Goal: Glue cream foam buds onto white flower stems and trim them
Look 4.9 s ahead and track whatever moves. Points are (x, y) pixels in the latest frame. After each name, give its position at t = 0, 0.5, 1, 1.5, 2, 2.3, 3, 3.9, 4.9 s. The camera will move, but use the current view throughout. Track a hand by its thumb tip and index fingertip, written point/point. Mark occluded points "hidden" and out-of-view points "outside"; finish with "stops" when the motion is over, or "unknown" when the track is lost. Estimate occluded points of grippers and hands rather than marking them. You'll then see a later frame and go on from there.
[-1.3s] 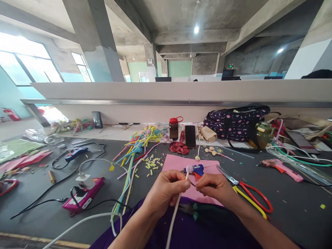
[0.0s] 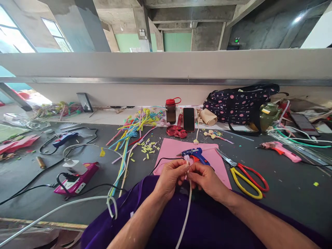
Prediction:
white flower stem with pale bud: (189, 204) (187, 208) (184, 208) (183, 207) (182, 208) (182, 208) (182, 208) (185, 205) (181, 204)
left hand: (189, 164)/(189, 168) (191, 172)/(185, 170) (190, 174)/(185, 166) (190, 174)/(188, 165) (189, 174)/(187, 165) (189, 175)/(187, 165) (190, 175)/(189, 167) (187, 171)/(182, 162) (182, 172)/(184, 160)
right hand: (187, 173)/(189, 178) (197, 166)/(196, 167) (196, 169)/(195, 171) (194, 169)/(194, 172) (193, 169)/(194, 173) (194, 169)/(194, 174) (193, 169)/(194, 173) (193, 170)/(193, 175) (192, 167)/(188, 169)

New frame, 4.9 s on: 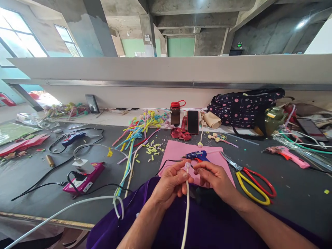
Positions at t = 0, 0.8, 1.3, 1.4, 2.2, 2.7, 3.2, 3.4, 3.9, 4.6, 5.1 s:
left hand: (189, 173)/(190, 162) (187, 172)/(189, 158) (190, 176)/(192, 160) (189, 173)/(191, 160) (192, 174)/(189, 159) (194, 176)/(191, 177) (200, 181)/(198, 183) (201, 182)/(199, 184) (201, 183)/(199, 183) (198, 181)/(197, 181) (194, 179)/(194, 181)
right hand: (199, 169)/(194, 171) (218, 151)/(222, 163) (201, 170)/(200, 174) (202, 169)/(201, 176) (189, 188)/(191, 194) (195, 191)/(194, 190) (203, 185)/(199, 172) (202, 184)/(199, 174) (202, 183)/(197, 177) (200, 187)/(193, 172) (204, 175)/(204, 177)

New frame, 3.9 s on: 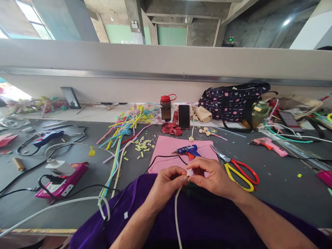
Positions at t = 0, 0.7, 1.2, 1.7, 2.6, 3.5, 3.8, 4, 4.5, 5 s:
white flower stem with pale bud: (176, 207) (175, 207) (173, 207) (171, 204) (162, 207) (170, 209) (172, 207) (172, 207) (167, 205) (163, 206)
left hand: (190, 178)/(188, 179) (187, 176)/(186, 176) (183, 174)/(183, 177) (180, 170)/(177, 174) (176, 170)/(173, 177) (184, 177)/(179, 178) (186, 177)/(181, 178) (186, 178)/(181, 179) (179, 170)/(175, 173) (174, 165)/(172, 170)
right hand: (190, 179)/(186, 172) (189, 183)/(182, 168) (193, 170)/(193, 172) (189, 174)/(190, 176) (188, 175)/(188, 181) (189, 172)/(189, 175) (188, 173)/(187, 174) (189, 173)/(188, 174) (191, 170)/(191, 176) (194, 166)/(192, 168)

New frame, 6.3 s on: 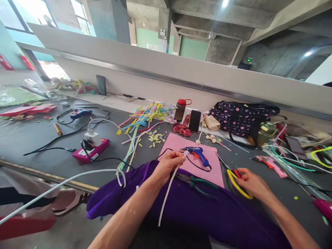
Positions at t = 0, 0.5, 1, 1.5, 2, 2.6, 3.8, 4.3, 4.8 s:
white flower stem with pale bud: (169, 187) (167, 185) (162, 172) (163, 174) (162, 174) (189, 163) (188, 161) (178, 164) (165, 168)
scissors with red and yellow handles: (232, 174) (246, 172) (208, 166) (206, 174) (206, 175) (206, 175) (205, 175) (205, 175) (212, 168)
left hand: (186, 158)/(182, 160) (189, 161)/(186, 163) (189, 158)/(184, 160) (189, 162)/(188, 164) (188, 162)/(187, 164) (185, 164)/(187, 164) (181, 163)/(187, 163) (181, 161)/(187, 162) (181, 151)/(180, 157)
right hand: (237, 178)/(237, 171) (235, 178)/(234, 157) (207, 177)/(202, 154) (207, 186)/(200, 162) (207, 187)/(200, 163) (206, 187)/(200, 166) (205, 184)/(199, 165) (205, 183)/(199, 166) (212, 176)/(205, 155)

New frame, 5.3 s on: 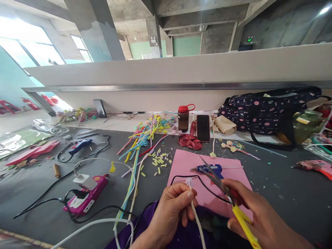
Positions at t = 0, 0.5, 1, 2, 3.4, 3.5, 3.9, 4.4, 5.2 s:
white flower stem with pale bud: (197, 218) (204, 225) (198, 226) (202, 231) (205, 232) (206, 232) (212, 233) (214, 236) (219, 246)
scissors with red and yellow handles: (232, 202) (222, 213) (230, 209) (223, 216) (220, 215) (220, 214) (218, 217) (219, 217) (221, 221)
left hand: (194, 192)/(194, 197) (199, 200)/(200, 206) (200, 200)/(196, 204) (200, 200)/(197, 204) (205, 205)/(203, 209) (204, 204)/(203, 208) (203, 205)/(203, 207) stops
right hand: (233, 217)/(223, 185) (226, 231)/(215, 194) (231, 227)/(221, 192) (227, 234)/(214, 198) (220, 230)/(213, 197) (221, 231)/(212, 198) (217, 235)/(210, 201) (217, 235)/(211, 200) (218, 238)/(213, 200)

